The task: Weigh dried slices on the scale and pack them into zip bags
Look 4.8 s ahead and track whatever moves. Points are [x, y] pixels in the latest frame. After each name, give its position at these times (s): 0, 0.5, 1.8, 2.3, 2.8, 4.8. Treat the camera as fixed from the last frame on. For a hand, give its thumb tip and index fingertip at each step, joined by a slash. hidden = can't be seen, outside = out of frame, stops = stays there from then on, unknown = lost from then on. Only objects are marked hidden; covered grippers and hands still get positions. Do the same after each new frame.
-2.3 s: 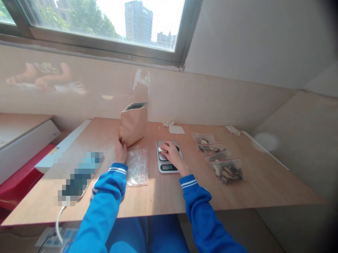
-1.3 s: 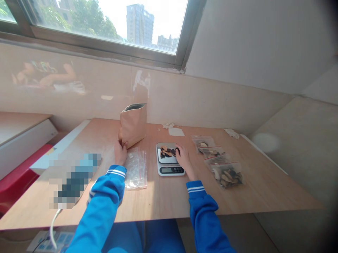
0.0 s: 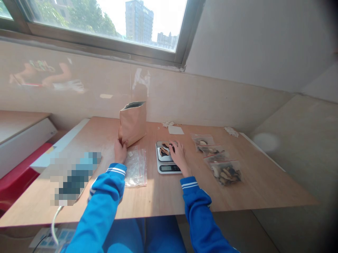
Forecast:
brown paper pouch with red label: [133, 124] [132, 124] [145, 140] [148, 143] [148, 139] [156, 149]
left hand: [127, 141]/[123, 140] [126, 141]/[124, 139] [122, 144]/[120, 137] [125, 144]/[124, 139] [128, 142]/[125, 135] [130, 147]/[130, 142]
right hand: [170, 145]/[169, 141] [166, 139]/[166, 138] [164, 147]/[156, 147] unknown

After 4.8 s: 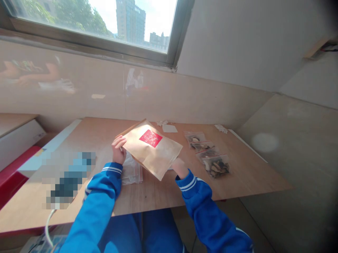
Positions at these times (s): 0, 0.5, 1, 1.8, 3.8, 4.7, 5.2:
brown paper pouch with red label: [151, 147] [148, 146] [145, 143] [132, 122] [138, 135] [129, 123] [125, 123]
left hand: [125, 146]/[125, 141] [123, 143]/[123, 138] [121, 142]/[121, 137] [114, 139]/[110, 136] [117, 141]/[116, 135] [118, 139]/[115, 138] [117, 140]/[114, 140]

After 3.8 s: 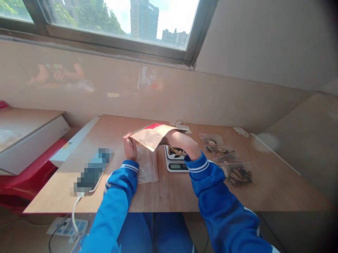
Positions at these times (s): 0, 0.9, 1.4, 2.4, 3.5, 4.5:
brown paper pouch with red label: [154, 135] [145, 121] stops
left hand: [133, 139]/[133, 134] [133, 137]/[130, 136] [132, 138]/[129, 138] [134, 138]/[130, 138] [133, 141]/[126, 135] [140, 142]/[131, 138]

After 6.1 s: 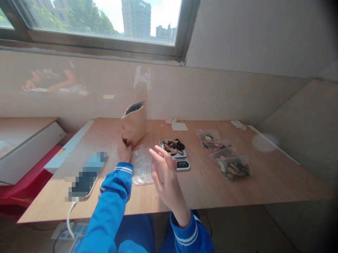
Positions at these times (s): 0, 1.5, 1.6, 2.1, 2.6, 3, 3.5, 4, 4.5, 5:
clear zip bag with red seal: hidden [156, 160] [179, 159] [161, 174] [157, 165] [154, 158] [150, 158] [151, 157] [153, 157] [156, 157]
left hand: [132, 142]/[126, 137] [140, 163]/[142, 172] [127, 159]/[131, 169] [162, 170]/[162, 160] unknown
right hand: [156, 164]/[150, 151] [176, 162]/[177, 173] [186, 159]/[186, 171] [165, 167]/[158, 168] [182, 173]/[179, 170] [171, 156]/[172, 153] [159, 153]/[159, 149] [170, 147]/[168, 143] [176, 148]/[175, 144] [168, 145]/[165, 145]

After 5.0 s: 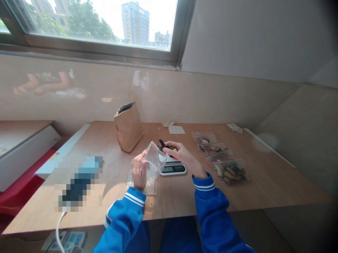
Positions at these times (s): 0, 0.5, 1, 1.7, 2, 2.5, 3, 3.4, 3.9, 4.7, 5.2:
clear zip bag with red seal: [151, 162] [147, 162] [145, 159] [147, 160] [145, 160] [143, 159] [152, 159] [148, 165] [161, 170] [161, 178] [160, 180]
bunch of dried slices: [166, 146] [148, 154] [146, 163] [147, 166] [145, 166] [143, 164] [154, 165] [146, 171] [159, 176] [163, 182] [162, 185]
left hand: [144, 162]/[145, 153] [142, 161]/[141, 150] [137, 159]/[137, 149] [138, 159]/[138, 149] [135, 159]/[136, 148] [133, 158]/[133, 149] [134, 161]/[130, 151] [155, 175]/[144, 162] [151, 180]/[148, 163] [146, 166]/[148, 171] [147, 168]/[146, 169]
right hand: [163, 149]/[160, 149] [144, 153]/[142, 146] [160, 151]/[159, 145] [160, 131]/[159, 129] [181, 133]/[179, 128] [165, 152]/[162, 148] [171, 158]/[160, 152] [167, 168]/[158, 163] [176, 167]/[172, 168] [184, 168]/[177, 168] [177, 169]/[176, 168]

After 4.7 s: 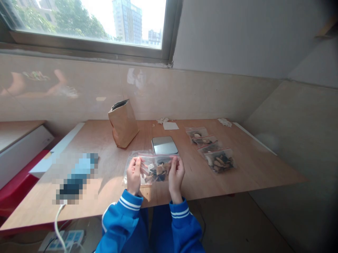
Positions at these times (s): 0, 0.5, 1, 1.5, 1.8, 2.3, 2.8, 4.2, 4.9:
left hand: [141, 158]/[143, 163] [142, 161]/[141, 162] [143, 162]/[143, 161] [142, 162]/[141, 163] [146, 164]/[145, 163] [145, 164]/[144, 164] [148, 166]/[147, 163] [147, 166]/[148, 167] [149, 167]/[149, 168]
right hand: [176, 158]/[170, 159] [170, 160]/[169, 160] [176, 160]/[171, 158] [177, 161]/[173, 161] [174, 161]/[173, 160] [174, 161]/[173, 161] [170, 163]/[168, 163] [170, 164]/[167, 164] [166, 164]/[165, 163]

